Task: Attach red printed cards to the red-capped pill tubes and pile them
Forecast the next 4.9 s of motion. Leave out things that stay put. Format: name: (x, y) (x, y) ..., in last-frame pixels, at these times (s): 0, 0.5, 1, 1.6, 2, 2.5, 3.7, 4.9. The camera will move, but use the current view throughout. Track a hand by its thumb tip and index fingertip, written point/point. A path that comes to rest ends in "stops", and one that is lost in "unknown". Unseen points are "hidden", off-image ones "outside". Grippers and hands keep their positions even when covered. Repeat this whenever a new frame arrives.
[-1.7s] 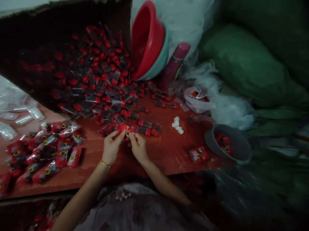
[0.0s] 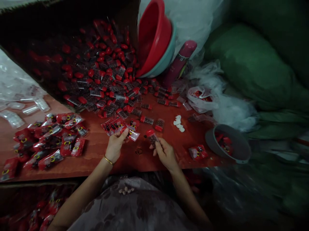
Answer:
red printed wrapper: (131, 133) (134, 137) (132, 130) (127, 127) (123, 126) (121, 126) (94, 142) hidden
red-capped pill tube: (153, 137) (144, 147) (139, 136) (132, 131) (125, 128) (121, 129) (94, 139) hidden
left hand: (130, 130)/(128, 132) (134, 133)/(134, 135) (139, 138)/(136, 135) (134, 132)/(137, 134) (128, 130)/(134, 136) (122, 130)/(128, 139) (104, 135)/(113, 136) (125, 130)/(125, 129)
right hand: (156, 142)/(152, 144) (150, 147)/(147, 152) (145, 141)/(142, 144) (137, 141)/(134, 139) (133, 138)/(130, 140) (130, 139)/(127, 142) (118, 140)/(122, 143) (137, 131)/(134, 130)

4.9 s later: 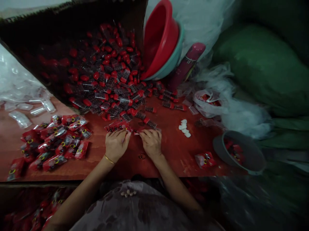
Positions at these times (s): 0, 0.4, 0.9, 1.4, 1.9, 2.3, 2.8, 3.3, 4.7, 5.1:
red printed wrapper: (129, 130) (134, 131) (135, 133) (133, 134) (132, 136) (131, 136) (133, 137) (133, 136) (131, 132) (124, 132)
red-capped pill tube: (164, 129) (164, 129) (164, 129) (159, 135) (151, 139) (150, 145) (145, 147) (145, 145) (143, 143) (135, 139)
left hand: (129, 134)/(129, 133) (136, 131)/(136, 133) (137, 134)/(137, 137) (134, 131)/(132, 133) (133, 132)/(131, 134) (132, 132)/(131, 135) (133, 132)/(132, 136) (133, 132)/(131, 138) (139, 139)/(140, 141) (136, 135)/(138, 136)
right hand: (141, 135)/(138, 134) (140, 139)/(140, 131) (139, 137)/(138, 144) (163, 136)/(155, 131) (157, 142)/(154, 139) (157, 147)/(153, 146) (155, 152)/(150, 149) (156, 153)/(148, 150) (143, 147)/(143, 146) (137, 145)/(136, 143)

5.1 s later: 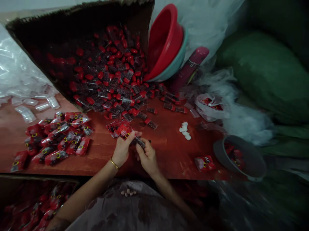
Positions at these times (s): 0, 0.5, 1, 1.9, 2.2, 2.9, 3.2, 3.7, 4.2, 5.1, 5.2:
red printed wrapper: (125, 131) (129, 128) (127, 137) hidden hidden hidden hidden hidden hidden hidden hidden
red-capped pill tube: (135, 138) (134, 135) (129, 139) hidden hidden hidden hidden hidden hidden hidden hidden
red printed wrapper: hidden hidden hidden (127, 130) (127, 130) (127, 131) (127, 129) (130, 126) (132, 127) (133, 130) (134, 131)
red-capped pill tube: (151, 124) (151, 124) (151, 124) (149, 132) (149, 132) (150, 132) (150, 132) (150, 132) (150, 132) (151, 136) (149, 142)
left hand: (136, 134)/(138, 135) (135, 134)/(141, 134) (132, 142)/(138, 145) (128, 130)/(127, 125) (127, 132)/(128, 128) (127, 132)/(128, 129) (127, 130)/(129, 128) (134, 130)/(134, 130) (138, 132)/(135, 137) (133, 127)/(130, 131) (134, 128)/(131, 132)
right hand: (138, 144)/(136, 142) (136, 144)/(133, 146) (127, 147)/(133, 152) (148, 136)/(150, 128) (149, 135)/(150, 129) (135, 135)/(132, 132) (135, 135)/(134, 132) (136, 132)/(132, 134) (139, 131)/(137, 140) (155, 139)/(151, 136) (156, 142)/(151, 140)

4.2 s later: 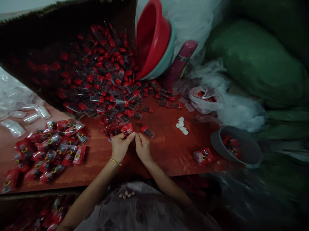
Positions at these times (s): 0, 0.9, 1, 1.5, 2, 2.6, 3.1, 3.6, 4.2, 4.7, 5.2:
red printed wrapper: (127, 130) (129, 133) (129, 134) (131, 136) (130, 130) (127, 129) (126, 133) (127, 134) (121, 132) (129, 129) (129, 129)
red-capped pill tube: (147, 132) (148, 137) (147, 143) (142, 145) (138, 138) (135, 137) (133, 138) (137, 140) (141, 143) (141, 147) (144, 143)
left hand: (134, 134)/(132, 139) (128, 131)/(126, 134) (129, 131)/(127, 136) (134, 136)/(132, 137) (139, 139)/(137, 138) (136, 135)/(137, 137) (136, 137)/(139, 140) (142, 140)/(144, 137) (120, 127)/(120, 136) (130, 123)/(132, 127) (127, 124)/(130, 126)
right hand: (136, 134)/(134, 142) (153, 139)/(149, 136) (154, 143)/(148, 141) (151, 147)/(145, 144) (146, 142)/(141, 139) (143, 142)/(138, 139) (142, 142)/(138, 140) unknown

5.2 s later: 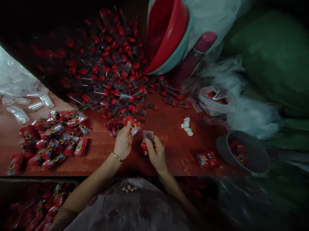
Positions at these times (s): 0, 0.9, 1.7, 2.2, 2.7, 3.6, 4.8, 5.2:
red printed wrapper: (132, 124) (139, 146) (140, 137) (134, 133) (135, 134) (134, 135) (129, 140) (120, 141)
red-capped pill tube: (147, 140) (150, 138) (155, 136) (154, 143) (148, 147) (144, 148) (132, 143) (121, 143)
right hand: (146, 140)/(144, 140) (145, 141)/(146, 139) (147, 136)/(149, 134) (152, 142)/(149, 144) (149, 148)/(145, 150) (144, 147)/(143, 153) (133, 149)/(133, 140) (126, 148)/(126, 141)

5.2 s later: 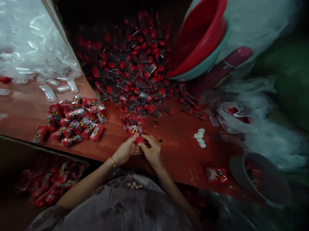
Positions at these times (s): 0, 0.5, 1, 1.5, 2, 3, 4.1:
red printed wrapper: (136, 133) (120, 137) (107, 133) (103, 131) stops
red-capped pill tube: (137, 136) (121, 139) (108, 133) (104, 131) stops
red printed wrapper: hidden hidden (136, 127) (136, 127) (139, 127) (145, 127) (142, 124)
red-capped pill tube: (155, 112) (155, 112) (155, 112) (153, 113) (161, 124) (164, 125) (162, 123)
left hand: (139, 134)/(146, 144) (126, 146)/(126, 157) (108, 135)/(110, 128) (129, 129)/(131, 121) (137, 128)/(139, 126) (150, 127)/(147, 133) (143, 121)/(137, 126)
right hand: (139, 142)/(139, 136) (123, 142)/(124, 140) (135, 137)/(131, 134) (155, 119)/(155, 111) (159, 129)/(159, 123) (151, 129)/(147, 136) (166, 128)/(164, 121)

